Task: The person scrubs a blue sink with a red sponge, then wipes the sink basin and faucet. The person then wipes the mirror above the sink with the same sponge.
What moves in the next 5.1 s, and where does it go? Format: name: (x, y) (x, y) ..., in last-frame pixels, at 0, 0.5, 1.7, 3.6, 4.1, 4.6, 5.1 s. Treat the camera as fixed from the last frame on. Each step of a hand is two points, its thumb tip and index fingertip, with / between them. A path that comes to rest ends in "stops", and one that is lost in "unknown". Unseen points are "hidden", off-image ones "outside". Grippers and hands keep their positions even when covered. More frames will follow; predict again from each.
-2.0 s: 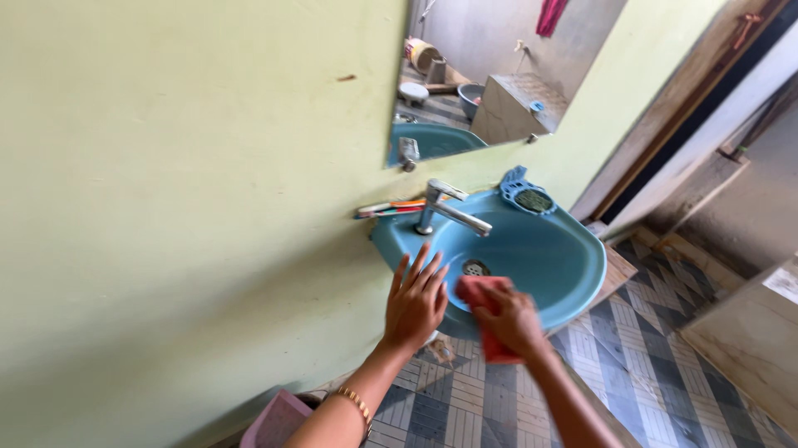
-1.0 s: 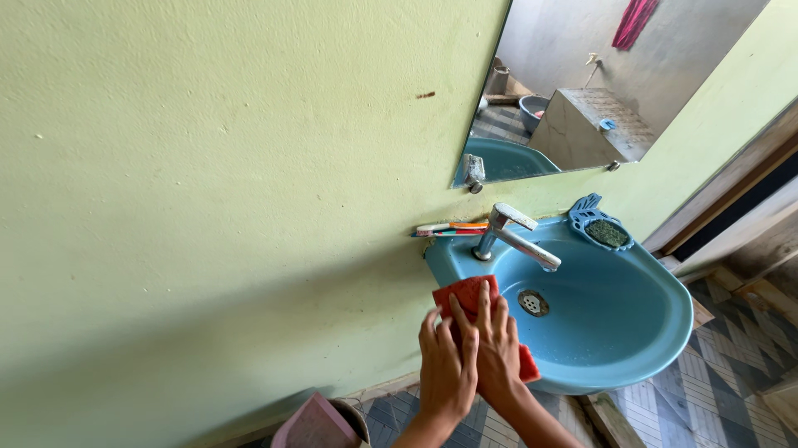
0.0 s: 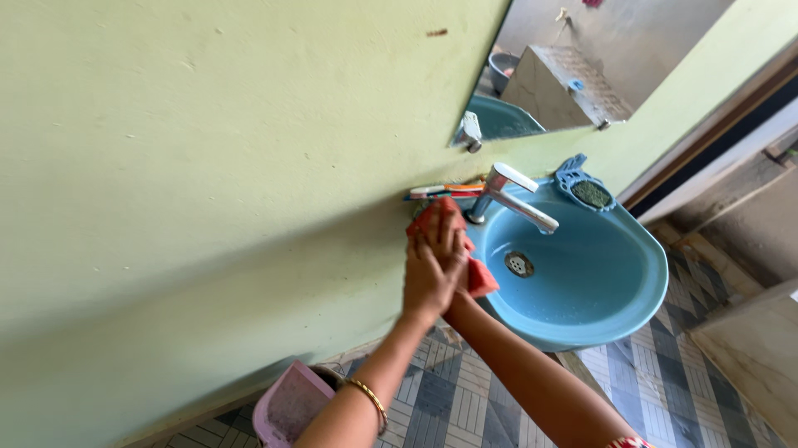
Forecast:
red sponge cloth: (451, 246) (503, 333) (617, 330) (635, 298) (638, 274) (600, 336) (631, 289)
left hand: (468, 250)/(439, 220) (534, 352)/(469, 322) (664, 401)/(632, 346) (660, 356)/(647, 307) (676, 316)/(662, 277) (617, 398)/(614, 343) (670, 328)/(656, 293)
right hand: (429, 278)/(418, 243) (504, 347)/(469, 321) (561, 351)/(571, 322) (681, 344)/(662, 297) (617, 288)/(634, 278) (585, 343)/(597, 327) (610, 306)/(630, 292)

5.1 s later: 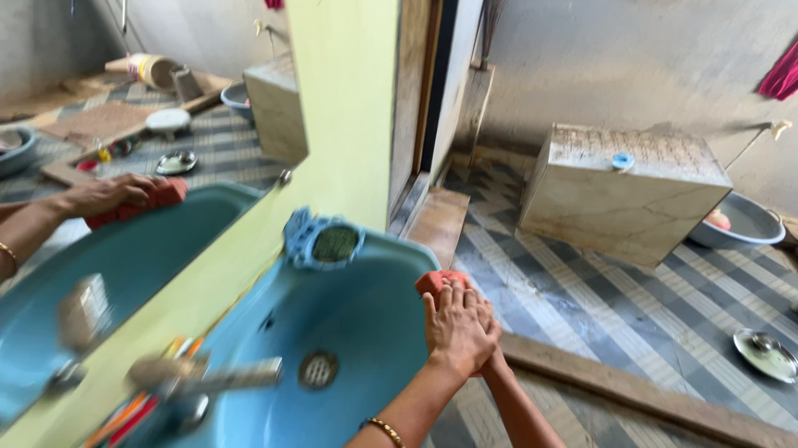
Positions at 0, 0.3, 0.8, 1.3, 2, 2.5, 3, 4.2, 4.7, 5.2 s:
red sponge cloth: (446, 292) (434, 248) (455, 356) (445, 386) (439, 238) (458, 380) (456, 376) (438, 442) (454, 409) (448, 278)
left hand: (495, 321)/(466, 286) (480, 277)/(456, 262) (478, 415)/(468, 393) outside/(461, 400) (492, 263)/(468, 248) outside (454, 385)/(431, 346) outside (496, 443)/(503, 394) (459, 283)/(460, 249)
right hand: (445, 317)/(451, 289) (441, 276)/(446, 252) (428, 381)/(449, 347) (429, 416)/(459, 376) (454, 272)/(456, 250) (446, 404)/(464, 368) (426, 369)/(428, 329) (422, 442)/(433, 403) (426, 423)/(449, 370) (418, 280)/(423, 245)

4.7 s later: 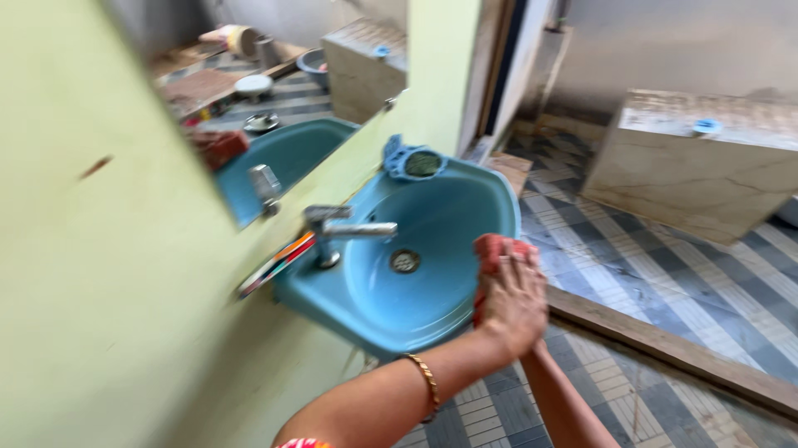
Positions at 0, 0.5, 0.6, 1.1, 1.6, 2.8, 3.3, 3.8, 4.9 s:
red sponge cloth: (503, 268) (498, 200) (498, 200) (499, 190) (498, 261) (377, 342) (320, 311) (299, 304) (426, 217)
left hand: (531, 293)/(538, 264) (507, 204)/(509, 178) (514, 194)/(499, 173) (528, 209)/(520, 203) (527, 316)/(516, 277) (397, 368)/(337, 349) (323, 328)/(283, 317) (308, 296)/(276, 299) (294, 251)/(292, 236)
right hand: (483, 270)/(501, 238) (474, 201)/(479, 174) (476, 196)/(480, 170) (489, 207)/(500, 179) (467, 285)/(491, 249) (369, 363)/(324, 339) (330, 343)/(288, 324) (304, 318)/(269, 296) (394, 204)/(397, 187)

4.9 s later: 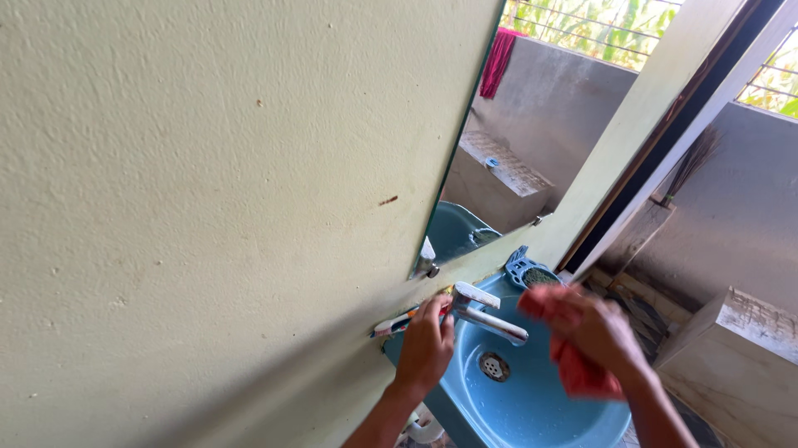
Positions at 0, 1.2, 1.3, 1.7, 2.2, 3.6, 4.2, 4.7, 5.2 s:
red sponge cloth: (571, 342) (526, 348) (521, 348) (544, 366) (549, 373) (533, 385) (587, 433) (608, 353) (608, 378)
left hand: (447, 319)/(446, 303) (468, 300)/(458, 282) (467, 301)/(456, 288) (473, 311)/(461, 276) (469, 302)/(467, 270) (455, 308)/(463, 284) outside/(569, 433) (609, 386)/(600, 352) (639, 405)/(634, 372)
right hand: (546, 317)/(547, 301) (490, 339)/(493, 310) (483, 335)/(487, 308) (504, 361)/(508, 319) (508, 369)/(511, 328) (504, 380)/(507, 342) (567, 415)/(589, 393) (589, 342)/(601, 326) (587, 391)/(598, 376)

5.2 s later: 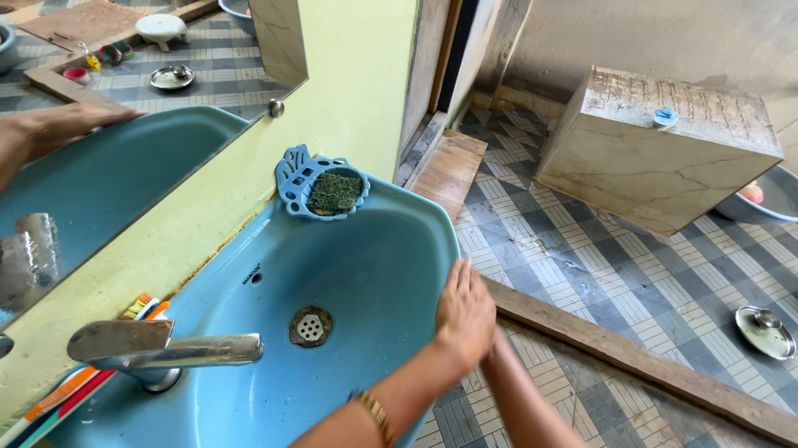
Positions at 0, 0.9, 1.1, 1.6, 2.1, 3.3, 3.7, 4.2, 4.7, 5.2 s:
red sponge cloth: (446, 296) (431, 422) (444, 335) (465, 233) (462, 339) outside outside outside outside outside
left hand: (486, 312)/(478, 270) outside (421, 392)/(411, 349) (466, 271)/(457, 231) (467, 432)/(473, 373) outside outside outside outside outside
right hand: (443, 297)/(455, 271) (391, 420)/(431, 366) (411, 335)/(433, 290) (448, 230)/(453, 214) (443, 354)/(454, 326) outside outside outside outside outside

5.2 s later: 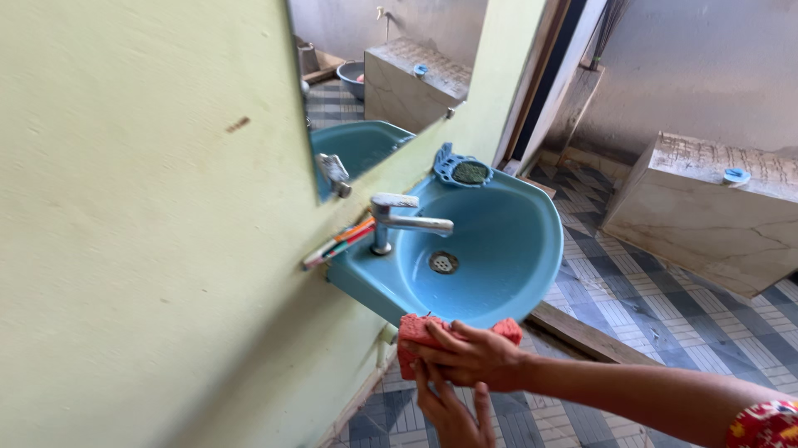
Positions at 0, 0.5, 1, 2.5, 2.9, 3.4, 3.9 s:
red sponge cloth: (451, 343) (522, 305) (538, 317) (572, 234) (554, 288) (554, 216) (547, 294)
left hand: (477, 383)/(425, 360) (566, 346)/(543, 314) (511, 307)/(509, 277) (518, 294)/(479, 258) (521, 297)/(484, 255) (513, 293)/(477, 251) (503, 299)/(478, 256)
right hand: (452, 372)/(428, 361) (520, 332)/(527, 300) (564, 296)/(576, 280) (581, 193)/(572, 187) (533, 275)/(564, 249) (524, 210)/(536, 185) (531, 278)/(542, 253)

